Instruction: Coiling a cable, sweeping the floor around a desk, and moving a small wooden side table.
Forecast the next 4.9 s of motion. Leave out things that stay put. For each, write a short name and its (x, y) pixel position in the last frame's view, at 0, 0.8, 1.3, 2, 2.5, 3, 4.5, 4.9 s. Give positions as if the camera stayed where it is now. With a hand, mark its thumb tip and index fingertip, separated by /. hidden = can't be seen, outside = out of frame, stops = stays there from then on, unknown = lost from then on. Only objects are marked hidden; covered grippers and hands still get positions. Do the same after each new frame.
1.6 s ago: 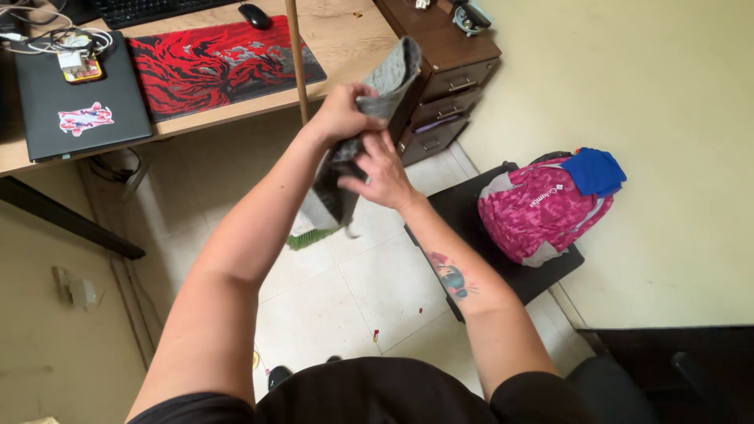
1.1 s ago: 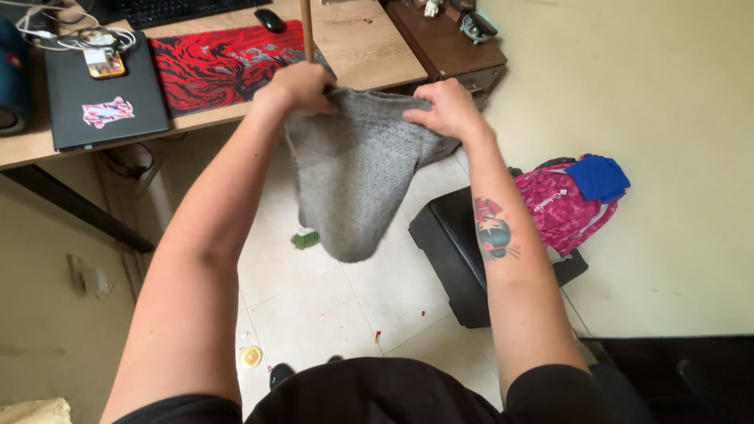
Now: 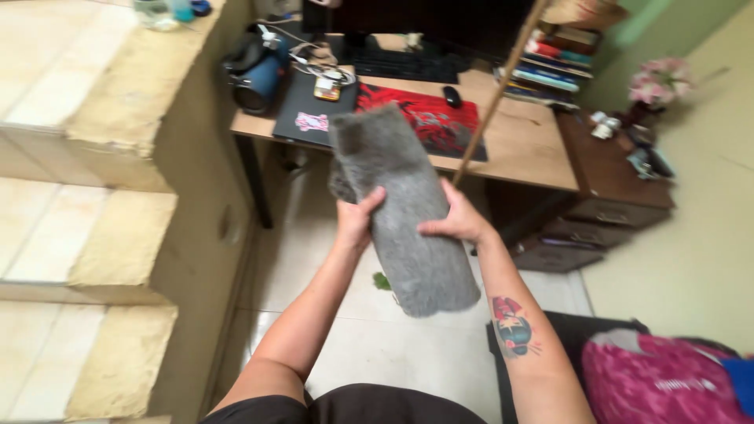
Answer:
gray cloth: (403, 210) (159, 112) (225, 128) stops
wooden-handled broom with green bristles: (489, 112) (489, 112) (489, 112) (456, 197) (396, 293) (421, 383) outside (488, 414)
left hand: (381, 189)/(368, 166) (178, 129)/(123, 118) (387, 228)/(392, 220) (451, 234)/(448, 209) (389, 308)/(386, 302) (417, 391)/(412, 389) outside/(442, 420) (481, 404)/(478, 396)
right hand: (422, 225)/(432, 177) (414, 277)/(418, 268) (500, 98)/(538, 95) (480, 176)/(483, 193) (509, 360)/(505, 382) outside outside outside

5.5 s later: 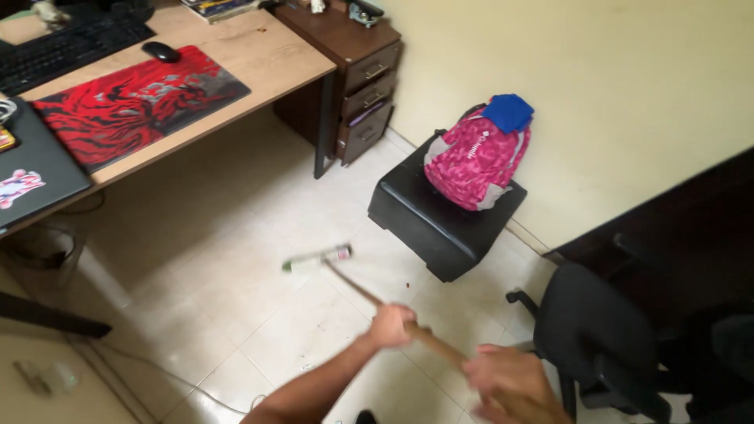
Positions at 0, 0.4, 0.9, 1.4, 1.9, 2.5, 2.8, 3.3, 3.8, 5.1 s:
wooden-handled broom with green bristles: (406, 325) (356, 268) (360, 307) (355, 236) (411, 329) (390, 307) (406, 326) (408, 279) (347, 104) (280, 87)
left hand: (420, 327)/(405, 326) (374, 275)/(359, 274) (392, 315)/(371, 323) (380, 256)/(371, 247) (443, 345)/(431, 345) (418, 322)/(403, 321) (441, 335)/(416, 338) (437, 252)/(426, 255) (389, 14)/(379, 24) (282, 17)/(271, 0)
right hand: (469, 391)/(480, 391) (362, 342)/(386, 340) (379, 387)/(405, 377) (360, 290)/(370, 287) outside/(489, 409) (415, 358)/(431, 367) (454, 407)/(469, 404) (458, 236)/(468, 248) (360, 118)/(366, 87) (286, 65)/(282, 71)

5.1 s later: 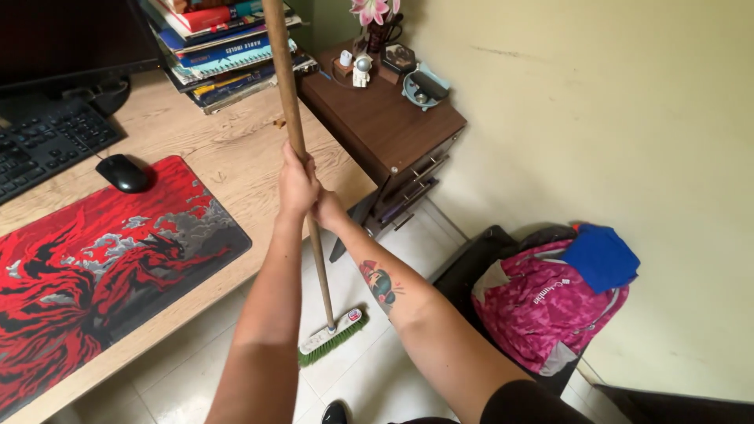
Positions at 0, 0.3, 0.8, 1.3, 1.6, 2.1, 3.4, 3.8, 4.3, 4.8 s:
wooden-handled broom with green bristles: (303, 177) (296, 175) (316, 297) stops
black ottoman carrying a pink backpack: (483, 300) (483, 300) (483, 300) (483, 300) (483, 300) (451, 340) (427, 413) outside outside outside
left hand: (310, 160)/(294, 139) (305, 155)/(283, 135) (448, 237)/(451, 211) (495, 327)/(509, 314) (470, 344)/(482, 336) (427, 341)/(403, 302) (397, 404)/(375, 370) (382, 420)/(364, 385) outside outside
right hand: (312, 187)/(306, 191) (325, 208)/(340, 183) (486, 252)/(503, 237) (555, 377)/(571, 368) (528, 404)/(551, 400) outside outside outside outside outside

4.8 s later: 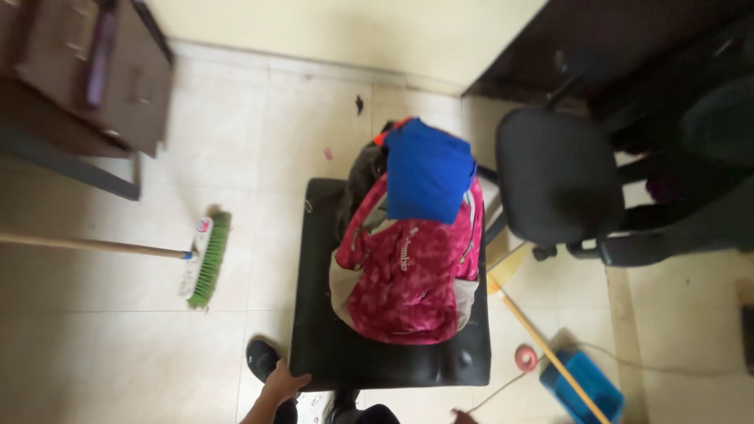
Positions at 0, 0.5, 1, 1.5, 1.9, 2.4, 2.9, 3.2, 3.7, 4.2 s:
wooden-handled broom with green bristles: (71, 244) (71, 244) outside (234, 212) (302, 183) (391, 112) (376, 117) (347, 118) (327, 135) (281, 122)
black ottoman carrying a pink backpack: (389, 324) (340, 282) stops
left hand: (309, 379)/(283, 365) outside outside (212, 217)/(217, 212) (286, 177)/(271, 163) (371, 94)/(372, 81) (361, 98)/(360, 88) (339, 74)/(326, 64) (310, 70)/(290, 65) (253, 40)/(222, 44)
right hand: (440, 423)/(449, 389) (363, 297)/(370, 281) (80, 215)/(63, 167) unknown

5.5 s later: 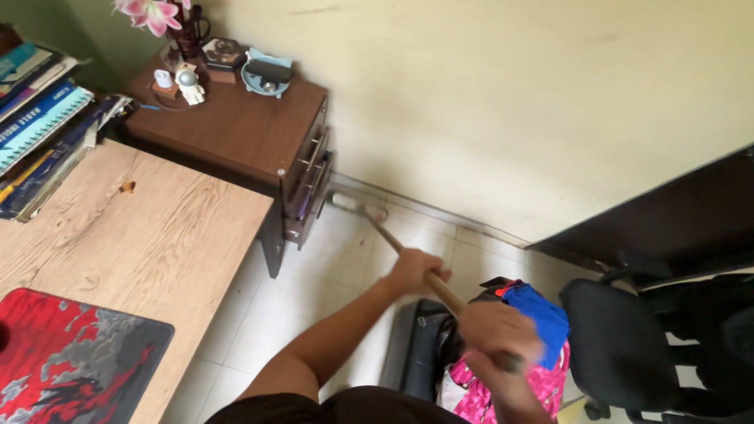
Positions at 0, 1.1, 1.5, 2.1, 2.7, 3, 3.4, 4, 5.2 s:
wooden-handled broom with green bristles: (418, 271) (424, 283) (460, 305) (439, 311) (375, 282) (367, 351) outside (363, 374) outside
left hand: (445, 274)/(429, 275) (444, 290)/(430, 284) (488, 306)/(469, 304) (467, 323)/(447, 319) (393, 279)/(386, 275) (394, 327)/(380, 321) (398, 370)/(379, 369) (382, 353)/(378, 342) outside
right hand: (452, 345)/(465, 342) (436, 324)/(441, 333) (464, 350)/(471, 352) (469, 343)/(470, 345) (377, 334)/(380, 335) outside/(371, 423) outside outside outside

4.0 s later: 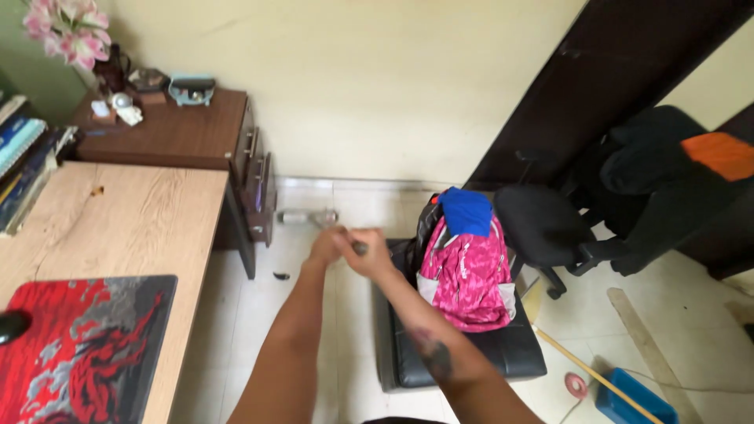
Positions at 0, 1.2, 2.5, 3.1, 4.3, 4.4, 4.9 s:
wooden-handled broom with green bristles: (339, 238) (389, 301) (383, 385) outside (376, 416) outside (398, 366)
left hand: (355, 243)/(349, 238) (414, 312)/(401, 313) (398, 364)/(381, 365) (457, 409)/(437, 413) (406, 402)/(396, 400) outside (424, 363)/(416, 357)
right hand: (339, 236)/(349, 246) (457, 321)/(460, 341) outside outside outside outside outside

